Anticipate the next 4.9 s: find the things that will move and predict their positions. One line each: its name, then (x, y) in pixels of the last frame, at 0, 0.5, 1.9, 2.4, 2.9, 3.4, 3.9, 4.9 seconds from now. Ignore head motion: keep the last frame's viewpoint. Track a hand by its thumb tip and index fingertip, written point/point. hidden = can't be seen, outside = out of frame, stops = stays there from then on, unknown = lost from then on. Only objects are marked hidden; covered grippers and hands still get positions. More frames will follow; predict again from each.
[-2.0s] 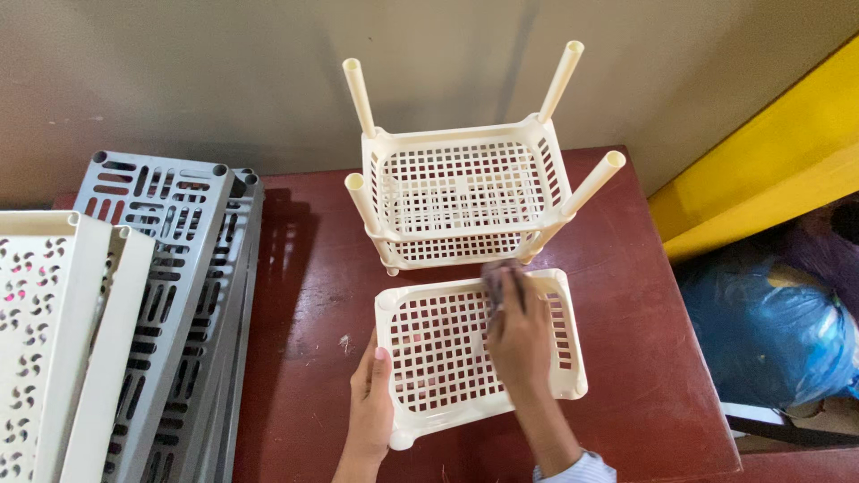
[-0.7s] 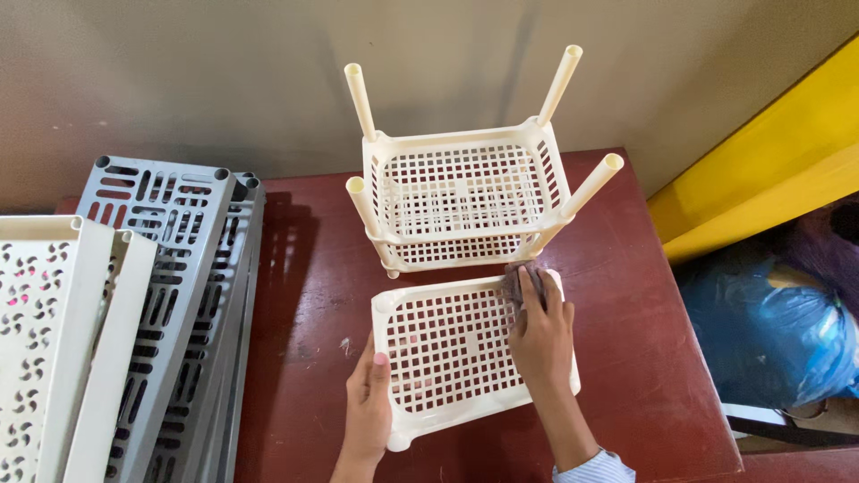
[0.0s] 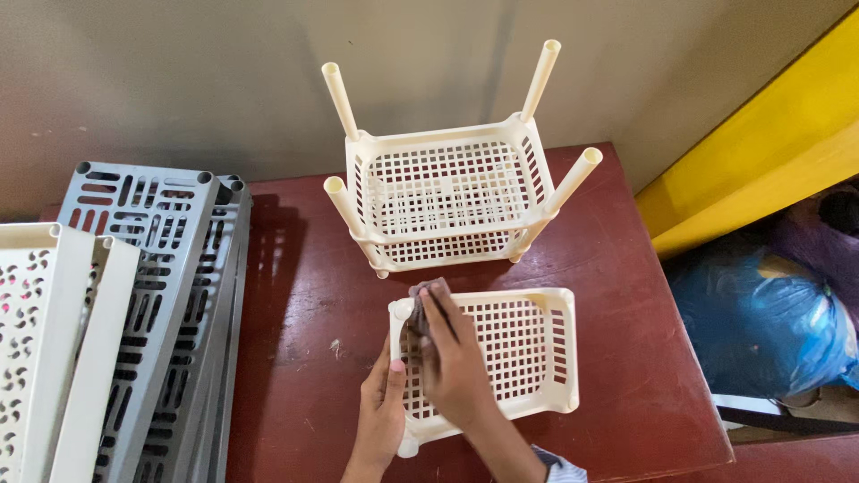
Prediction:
cream plastic lattice tray: (483, 362) (480, 355) (466, 340) (474, 348) (467, 329) (447, 327) (433, 328) (443, 343)
gray-purple cleaning cloth: (428, 306) (470, 297) (413, 367) (423, 351) (403, 394) (513, 371) (488, 367) (558, 351)
left hand: (397, 361)/(403, 332) (382, 356)/(394, 328) (359, 384)/(391, 330) (378, 394)/(397, 331) (329, 379)/(382, 332) (355, 351)/(371, 334) (342, 358)/(356, 343) (355, 367)/(369, 351)
right hand: (434, 339)/(434, 294) (473, 318)/(476, 274) (398, 357)/(422, 354) (410, 340)/(434, 349) (384, 400)/(406, 376) (491, 381)/(494, 373) (483, 387)/(475, 366) (557, 353)/(560, 326)

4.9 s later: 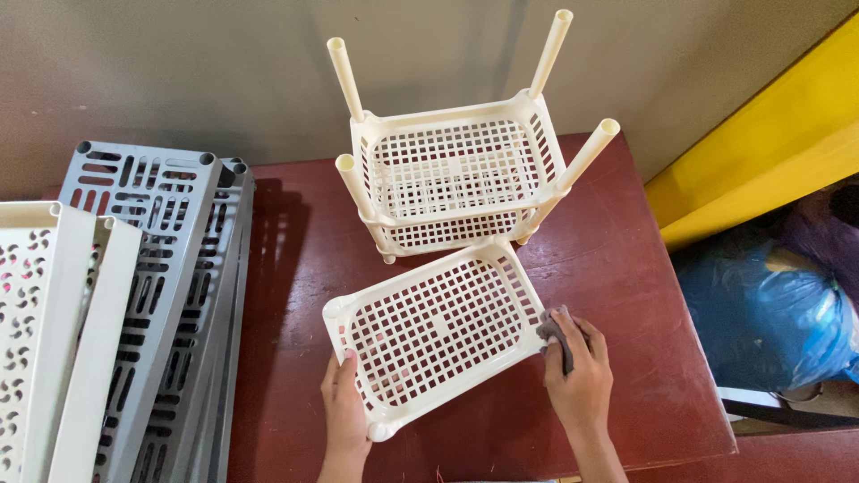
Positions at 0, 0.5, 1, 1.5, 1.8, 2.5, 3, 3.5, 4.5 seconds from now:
cream plastic lattice tray: (440, 330) (428, 327) (430, 325) (465, 352) (460, 338) (451, 328) (477, 344) (480, 355) (484, 358)
gray-purple cleaning cloth: (556, 337) (547, 337) (552, 342) (582, 336) (577, 343) (521, 324) (526, 332) (553, 334) (598, 337)
left hand: (353, 354)/(366, 339) (341, 350)/(350, 331) (343, 349)/(355, 332) (356, 368)/(373, 321) (330, 349)/(353, 324) (354, 345)/(380, 338) (382, 357)/(404, 346) (387, 374)/(410, 362) (386, 382)/(407, 368)
right hand: (554, 339)/(557, 312) (542, 336)/(541, 311) (546, 335)/(547, 312) (567, 335)/(576, 306) (564, 352)/(574, 336) (520, 335)/(522, 309) (518, 344)/(525, 316) (538, 356)/(550, 327) (601, 352)/(599, 334)

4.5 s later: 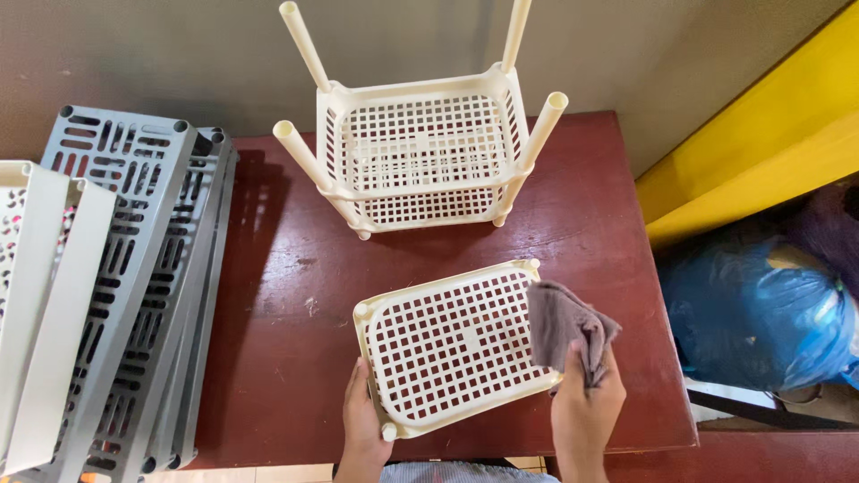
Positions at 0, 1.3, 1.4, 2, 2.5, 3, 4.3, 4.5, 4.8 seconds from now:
cream plastic lattice tray: (459, 345) (479, 342) (481, 339) (474, 326) (454, 304) (452, 302) (502, 337) (489, 343) (488, 333)
gray-purple cleaning cloth: (569, 329) (538, 289) (482, 302) (475, 320) (461, 332) (468, 330) (438, 314) (551, 284) (411, 322)
left hand: (359, 362)/(382, 351) (379, 348)/(404, 337) (383, 345)/(410, 335) (374, 338)/(400, 330) (356, 335)/(381, 323) (351, 334)/(377, 320) (395, 339)/(420, 334) (394, 341)/(418, 341) (387, 346)/(409, 335)
right hand: (570, 343)/(572, 326) (524, 303)/(535, 277) (466, 320)/(482, 287) (464, 345)/(478, 315) (454, 359)/(460, 327) (458, 363)/(470, 332) (437, 344)/(439, 311) (536, 290)/(550, 267) (409, 356)/(408, 323)

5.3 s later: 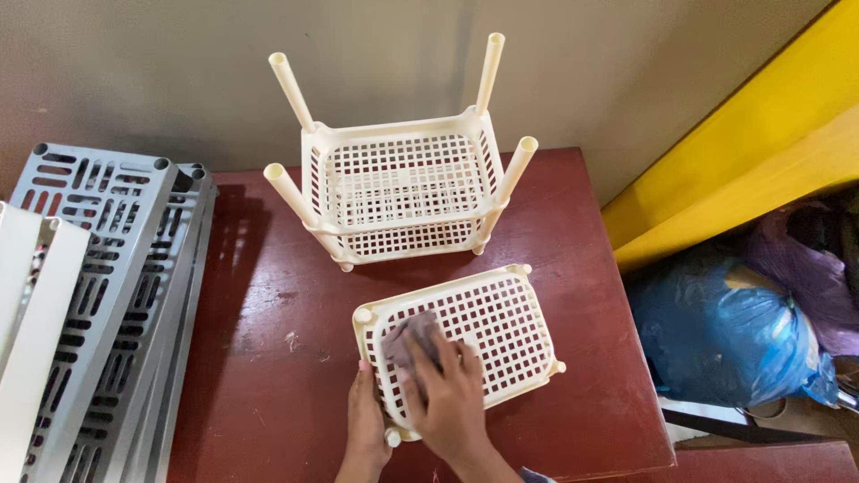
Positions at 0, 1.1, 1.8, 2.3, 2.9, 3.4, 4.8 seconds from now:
cream plastic lattice tray: (459, 346) (430, 317) (426, 321) (433, 324) (433, 321) (438, 323) (454, 332)
gray-purple cleaning cloth: (412, 343) (399, 381) (484, 344) (483, 348) (506, 350) (508, 347) (428, 355)
left hand: (362, 361)/(392, 359) (328, 358)/(361, 344) (331, 358)/(362, 342) (337, 358)/(369, 342) (336, 360)/(372, 343) (340, 357)/(375, 339) (355, 354)/(395, 347)
right hand: (408, 375)/(417, 338) (408, 412)/(406, 374) (479, 363)/(488, 334) (477, 369)/(482, 342) (502, 365)/(507, 339) (501, 363)/(512, 337) (428, 392)/(434, 354)

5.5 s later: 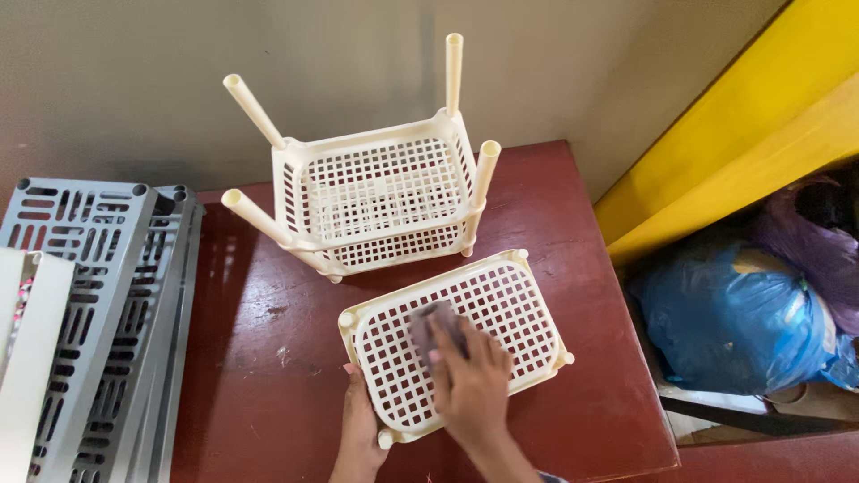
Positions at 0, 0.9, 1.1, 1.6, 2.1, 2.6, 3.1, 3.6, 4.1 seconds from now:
cream plastic lattice tray: (454, 341) (446, 341) (455, 343) (462, 351) (466, 354) (456, 345) (441, 332) (423, 335) (408, 331)
gray-purple cleaning cloth: (435, 330) (542, 337) (470, 333) (493, 308) (475, 306) (445, 326) (417, 368) (409, 385) (398, 396)
left hand: (350, 365)/(391, 355) (345, 369)/(384, 359) (347, 371)/(386, 358) (357, 372)/(395, 361) (365, 372)/(401, 367) (356, 370)/(393, 360) (339, 370)/(376, 350) (326, 383)/(361, 360) (306, 378)/(350, 357)
right hand: (435, 355)/(438, 323) (550, 343)/(548, 312) (485, 356)/(486, 320) (483, 321)/(493, 288) (472, 319)/(481, 289) (446, 349)/(454, 312) (423, 394)/(427, 355) (423, 414)/(421, 372) (409, 421)/(407, 383)

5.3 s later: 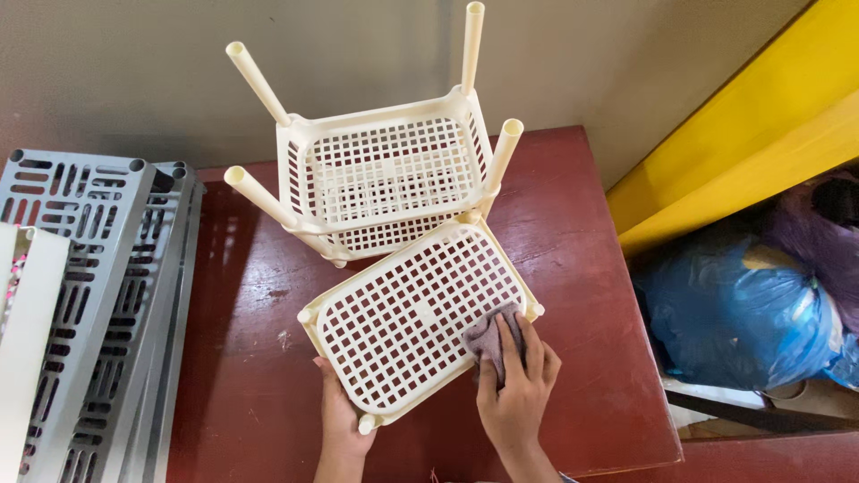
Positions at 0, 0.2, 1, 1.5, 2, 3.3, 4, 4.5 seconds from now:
cream plastic lattice tray: (420, 315) (417, 315) (429, 323) (430, 324) (425, 326) (429, 328) (427, 338) (426, 337)
gray-purple cleaning cloth: (493, 338) (415, 384) (499, 342) (493, 344) (510, 331) (429, 381) (500, 355) (506, 347)
left hand: (318, 362)/(355, 339) (316, 363)/(352, 340) (327, 366)/(363, 345) (327, 366)/(366, 345) (325, 370)/(360, 347) (328, 372)/(364, 356) (326, 379)/(363, 359) (322, 383)/(361, 361)
right hand: (482, 356)/(495, 322) (421, 409)/(423, 368) (486, 358)/(501, 328) (481, 362)/(495, 331) (504, 345)/(530, 314) (435, 408)/(444, 364) (494, 370)/(510, 338) (492, 364)/(511, 332)

